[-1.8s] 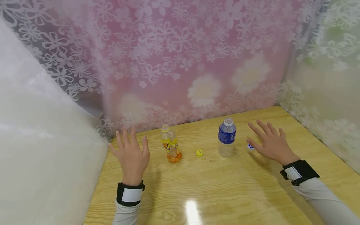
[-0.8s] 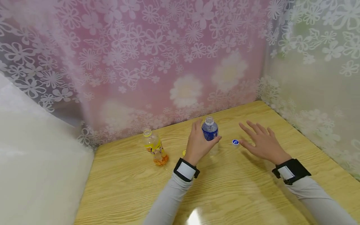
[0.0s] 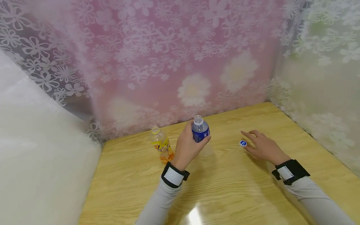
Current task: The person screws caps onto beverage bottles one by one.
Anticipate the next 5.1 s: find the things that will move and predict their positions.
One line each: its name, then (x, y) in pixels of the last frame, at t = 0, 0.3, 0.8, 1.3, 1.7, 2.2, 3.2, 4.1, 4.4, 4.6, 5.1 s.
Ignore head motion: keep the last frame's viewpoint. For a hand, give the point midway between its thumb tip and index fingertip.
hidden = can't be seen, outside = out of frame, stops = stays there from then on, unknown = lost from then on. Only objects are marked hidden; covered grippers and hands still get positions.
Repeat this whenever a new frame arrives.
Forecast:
clear bottle with blue label: (202, 137) (190, 139) (183, 142) (184, 145) (185, 147) (185, 148) (187, 148) (189, 149) (189, 149) stops
white and blue bottle cap: (243, 144) (243, 144) (236, 142) (199, 120) (183, 123) (182, 128) (184, 129) (188, 130) (186, 130) (186, 131) (188, 133)
left hand: (205, 128) (192, 131) (184, 134) (185, 137) (187, 138) (187, 138) (189, 140) (192, 141) (191, 140) (191, 141) (193, 144)
right hand: (245, 140) (240, 143) (234, 143) (198, 123) (180, 126) (180, 130) (183, 132) (187, 133) (183, 131) (184, 134) (188, 136)

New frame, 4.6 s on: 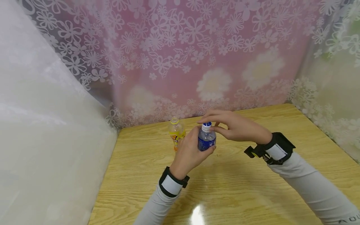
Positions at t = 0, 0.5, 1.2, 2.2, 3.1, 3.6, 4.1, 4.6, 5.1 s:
clear bottle with blue label: (206, 145) (207, 147) (207, 147) (209, 146) (207, 148) (151, 138) (128, 119) (132, 118) (133, 118)
white and blue bottle cap: (206, 126) (207, 128) (208, 127) (209, 125) (207, 128) (138, 117) (120, 107) (125, 107) (126, 106)
left hand: (211, 136) (213, 139) (213, 137) (214, 135) (213, 138) (155, 128) (128, 113) (132, 114) (135, 111)
right hand: (206, 127) (210, 131) (209, 128) (209, 125) (207, 129) (213, 128) (220, 129) (227, 129) (223, 131)

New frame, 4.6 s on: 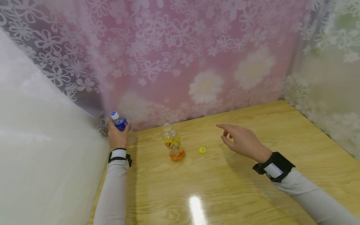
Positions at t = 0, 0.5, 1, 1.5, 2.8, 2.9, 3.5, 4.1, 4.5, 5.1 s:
clear bottle with yellow-orange label: (173, 143) (173, 143) (171, 143) (173, 147) (202, 164) (203, 164) (206, 163) (204, 164) stops
yellow bottle cap: (202, 150) (202, 150) (202, 150) (201, 151) (211, 132) (214, 126) (208, 136) (205, 138) stops
left hand: (123, 121) (126, 118) (174, 132) (178, 136) (211, 153) (212, 152) stops
right hand: (221, 132) (217, 134) (210, 139) (205, 148) (213, 133) (215, 128) (209, 138) (206, 142) stops

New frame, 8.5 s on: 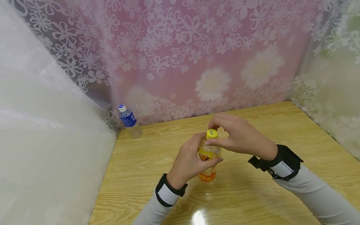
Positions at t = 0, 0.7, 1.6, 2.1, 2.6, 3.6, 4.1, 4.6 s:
clear bottle with yellow-orange label: (209, 158) (209, 158) (210, 159) (210, 156) (211, 157) (209, 157) (206, 149) (166, 123)
yellow bottle cap: (212, 134) (212, 134) (212, 135) (211, 131) (210, 135) (211, 139) (206, 131) (161, 105)
left hand: (218, 146) (218, 146) (219, 146) (219, 144) (219, 146) (218, 151) (209, 135) (168, 113)
right hand: (210, 138) (212, 137) (212, 137) (209, 132) (209, 136) (211, 139) (206, 132) (218, 126)

